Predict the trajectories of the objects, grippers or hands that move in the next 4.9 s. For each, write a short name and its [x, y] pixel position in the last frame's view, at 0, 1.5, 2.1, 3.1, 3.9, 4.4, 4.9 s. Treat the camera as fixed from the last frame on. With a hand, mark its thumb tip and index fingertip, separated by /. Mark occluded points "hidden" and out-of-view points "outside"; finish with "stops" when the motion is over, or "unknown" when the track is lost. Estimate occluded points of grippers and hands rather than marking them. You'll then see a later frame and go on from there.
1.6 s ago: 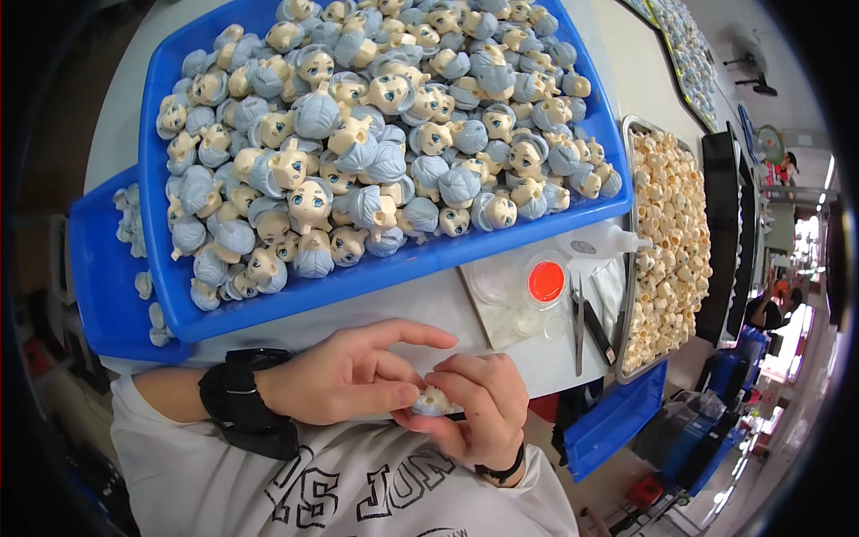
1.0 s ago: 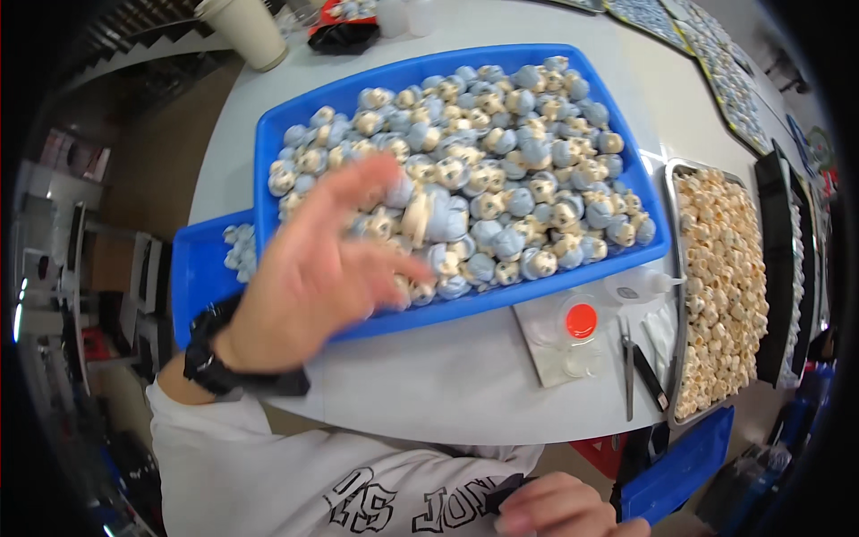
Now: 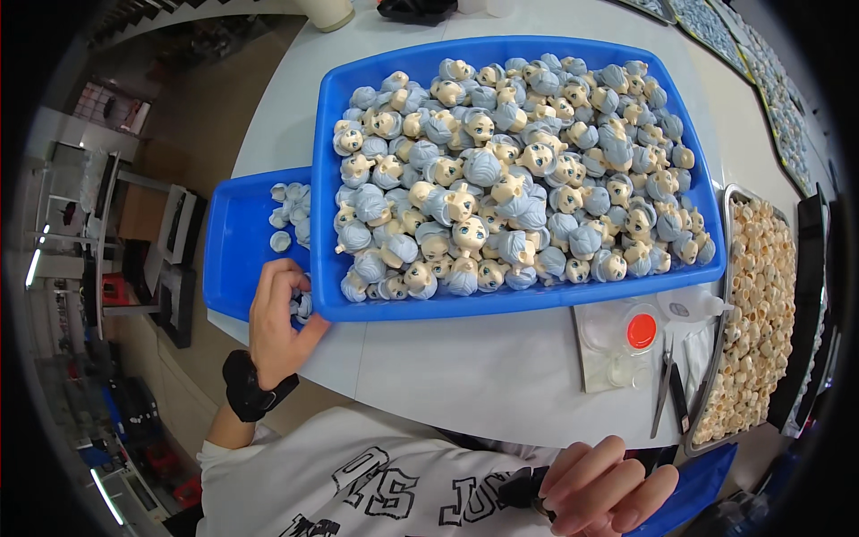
bunch of light blue doll hair pieces: [301, 307] [484, 406] [485, 388] stops
cream doll face piece: hidden hidden [532, 432] [530, 416] [538, 436] [651, 400] [646, 392]
left hand: [329, 308]/[303, 286] [487, 408]/[511, 413] [503, 415]/[531, 390] [498, 427]/[523, 396] [494, 436]/[517, 394] [497, 430]/[519, 387] [497, 427]/[521, 388]
right hand: [608, 534]/[626, 528] [736, 427]/[740, 430] [508, 446]/[531, 405] [504, 436]/[534, 409] [535, 444]/[559, 425] [644, 414]/[665, 384] [641, 408]/[660, 381]

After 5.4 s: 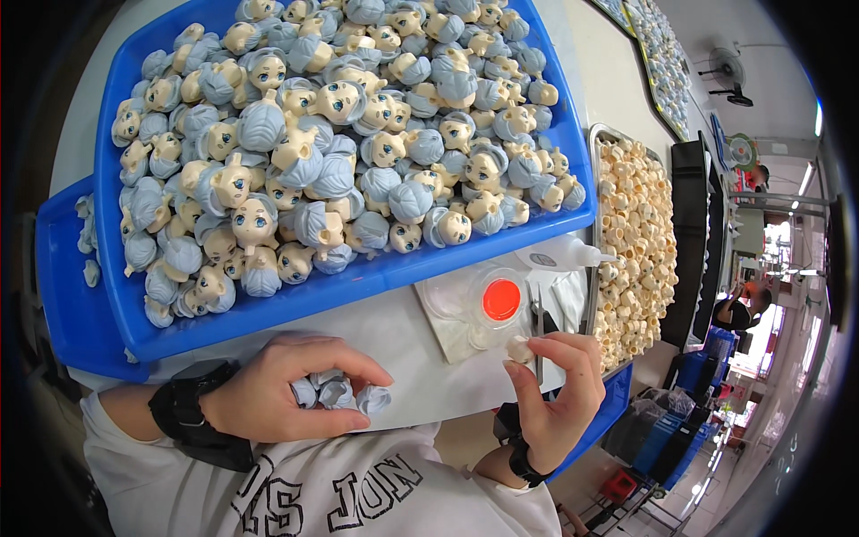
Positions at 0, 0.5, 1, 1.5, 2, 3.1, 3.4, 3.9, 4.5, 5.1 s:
bunch of light blue doll hair pieces: [338, 393] [339, 391] [325, 386] [335, 409] [334, 402] [287, 444] [245, 402] [320, 382] [330, 403] [342, 410]
cream doll face piece: [519, 349] [425, 419] [371, 396] [382, 415] [388, 418] [325, 469] hidden hidden hidden hidden
left hand: [363, 428]/[382, 384] [366, 432]/[379, 382] [363, 432]/[378, 378] [368, 451]/[390, 387] [362, 443]/[382, 405] [292, 465]/[330, 421] [205, 352]/[277, 350] [355, 412]/[359, 374] [366, 430]/[375, 399] [359, 435]/[369, 400]
right hand: [512, 364]/[537, 344] [420, 429]/[442, 408] [374, 435]/[370, 394] [362, 432]/[384, 390] [365, 450]/[389, 389] [405, 534]/[426, 493] [640, 377]/[648, 367] [628, 337]/[641, 324] [373, 438]/[383, 397] [386, 408]/[388, 371]

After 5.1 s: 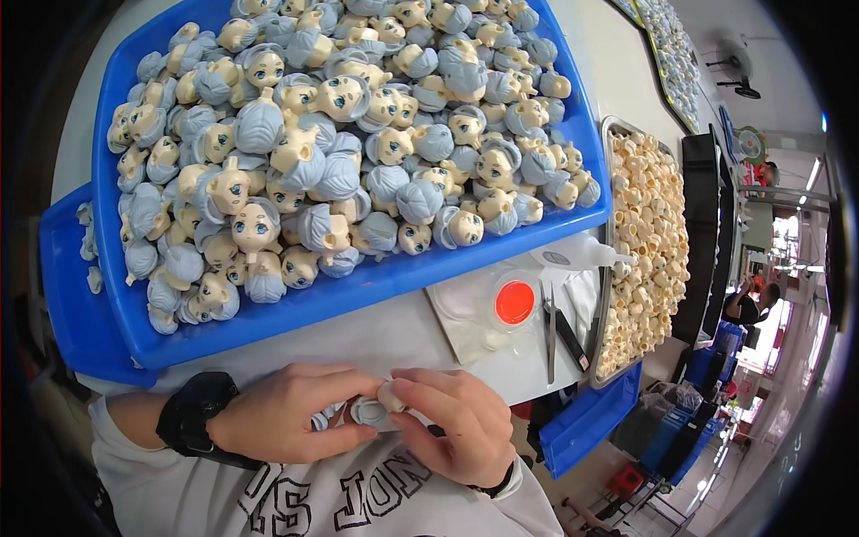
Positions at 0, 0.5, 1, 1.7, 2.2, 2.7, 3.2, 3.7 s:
bunch of light blue doll hair pieces: [352, 412] [359, 418] [349, 402] [337, 389] [342, 389] [323, 397] [327, 401] [328, 422]
cream doll face piece: [392, 396] [400, 407] [538, 355] [532, 351] [440, 420] [394, 399] [394, 406] [388, 446]
left hand: [369, 437]/[379, 402] [369, 441]/[391, 394] [370, 426]/[384, 370] [360, 413]/[379, 366] [363, 411]/[386, 362] [369, 420]/[387, 375] [374, 433]/[389, 356] [370, 454]/[381, 418]
right hand: [397, 410]/[398, 375] [428, 419]/[432, 396] [534, 366]/[553, 335] [518, 367]/[546, 343] [439, 425]/[461, 404] [401, 417]/[404, 384] [371, 426]/[383, 377] [366, 459]/[388, 418]

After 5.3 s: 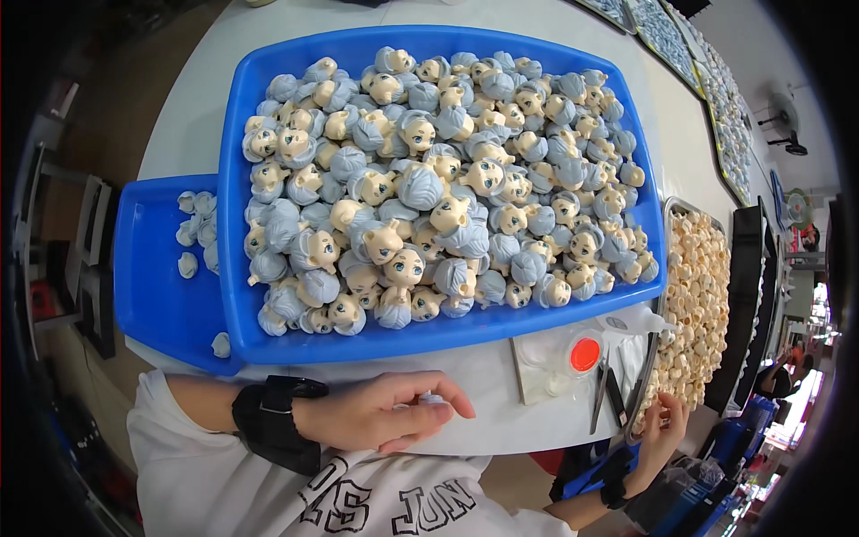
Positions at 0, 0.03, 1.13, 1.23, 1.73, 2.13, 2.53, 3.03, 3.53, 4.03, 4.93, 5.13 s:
bunch of light blue doll hair pieces: [429, 401] [432, 403] [413, 425] [409, 433] [400, 438] [412, 434] [408, 434] [402, 429] [423, 420] stops
cream doll face piece: hidden hidden [600, 467] [494, 459] [430, 439] [444, 449] [443, 448] [442, 439] [595, 417] [587, 399] [591, 407] [538, 451]
left hand: [446, 413]/[468, 417] [445, 413]/[467, 416] [434, 460]/[455, 433] [428, 472]/[448, 440] [436, 460]/[440, 452] [437, 461]/[447, 442] [433, 451]/[449, 445] [436, 444]/[448, 446] [432, 440]/[463, 415] [440, 449]/[470, 414] [431, 456]/[457, 413] [438, 457]/[462, 419]
right hand: [655, 408]/[662, 398] [655, 407]/[661, 397] [592, 465]/[620, 457] [487, 476]/[511, 462] [437, 452]/[448, 434] [445, 450]/[456, 431] [444, 450]/[456, 435] [445, 445]/[460, 430] [586, 435]/[613, 415] [581, 414]/[598, 386] [575, 419]/[603, 406] [523, 457]/[559, 443]

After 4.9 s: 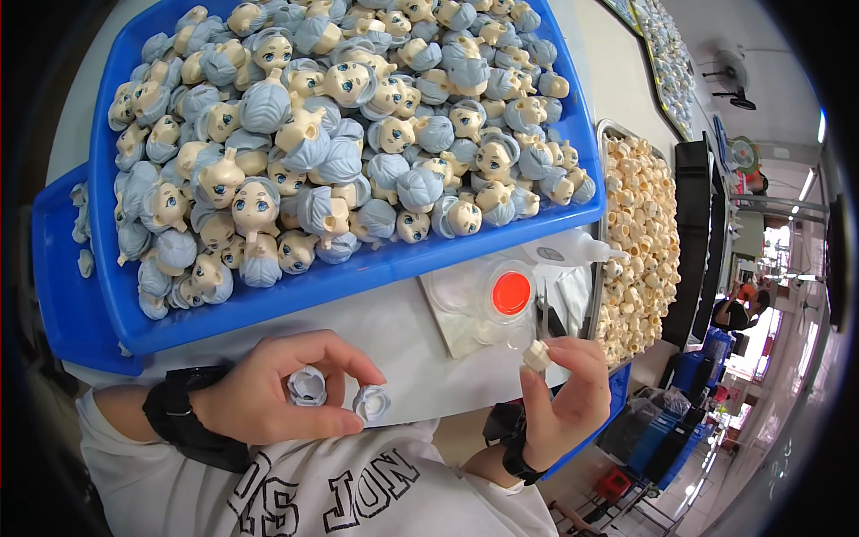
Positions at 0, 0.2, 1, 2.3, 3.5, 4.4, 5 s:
bunch of light blue doll hair pieces: [336, 395] [337, 396] [313, 390] [220, 403] [330, 409] [337, 409] [337, 398]
cream doll face piece: [536, 356] [479, 415] [387, 401] hidden hidden hidden hidden
cream doll face piece: hidden hidden hidden hidden [379, 426] [484, 423] [526, 346]
left hand: [355, 434]/[375, 380] [362, 434]/[381, 386] [366, 418]/[379, 344] [177, 393]/[251, 309] [367, 442]/[389, 406] [365, 438]/[390, 408] [360, 426]/[378, 400]
right hand: [519, 370]/[550, 354] [464, 423]/[501, 405] [380, 433]/[390, 384] [607, 368]/[628, 352] [365, 437]/[381, 412] [467, 424]/[493, 409] [522, 363]/[535, 335]

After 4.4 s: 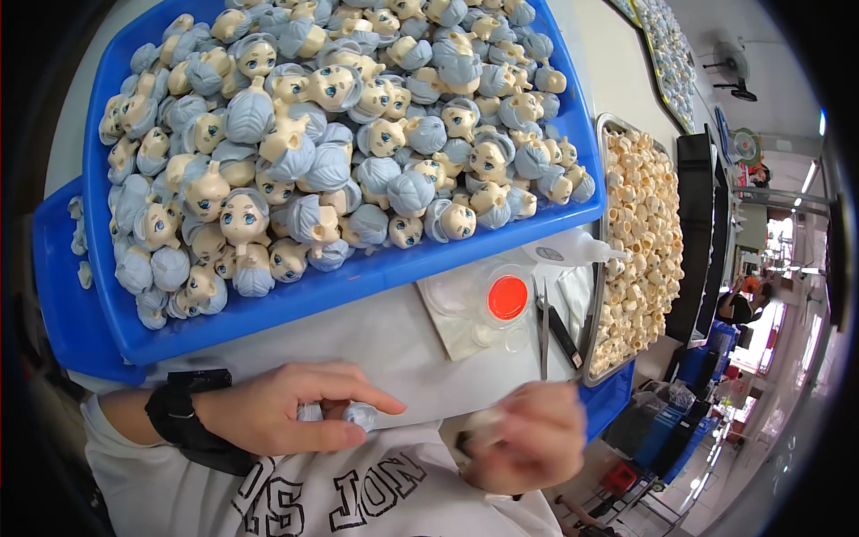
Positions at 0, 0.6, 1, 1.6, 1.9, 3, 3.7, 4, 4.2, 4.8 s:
bunch of light blue doll hair pieces: [336, 415] [335, 403] [338, 401] [337, 400] [311, 397] [285, 433] [329, 401] [337, 382] [349, 379] [351, 378]
cream doll face piece: [483, 427] [526, 347] [525, 349] [399, 422] [380, 416] [341, 441] hidden hidden hidden hidden
cream doll face piece: hidden hidden hidden hidden hidden hidden [605, 348] [607, 353] [611, 354] [529, 355]
left hand: [363, 443]/[389, 412] [358, 431]/[376, 404] [364, 434]/[384, 386] [364, 437]/[375, 387] [368, 428]/[382, 362] [328, 469]/[332, 428] [334, 419]/[353, 386] [345, 410]/[374, 377] [350, 411]/[381, 362] [340, 405]/[365, 363]
right hand: [467, 428]/[491, 414] [523, 364]/[535, 336] [516, 363]/[540, 344] [391, 435]/[409, 415] [377, 434]/[383, 394] [348, 451]/[366, 410] [598, 343]/[608, 326] [602, 346]/[608, 324] [612, 350]/[622, 336] [525, 370]/[541, 338]

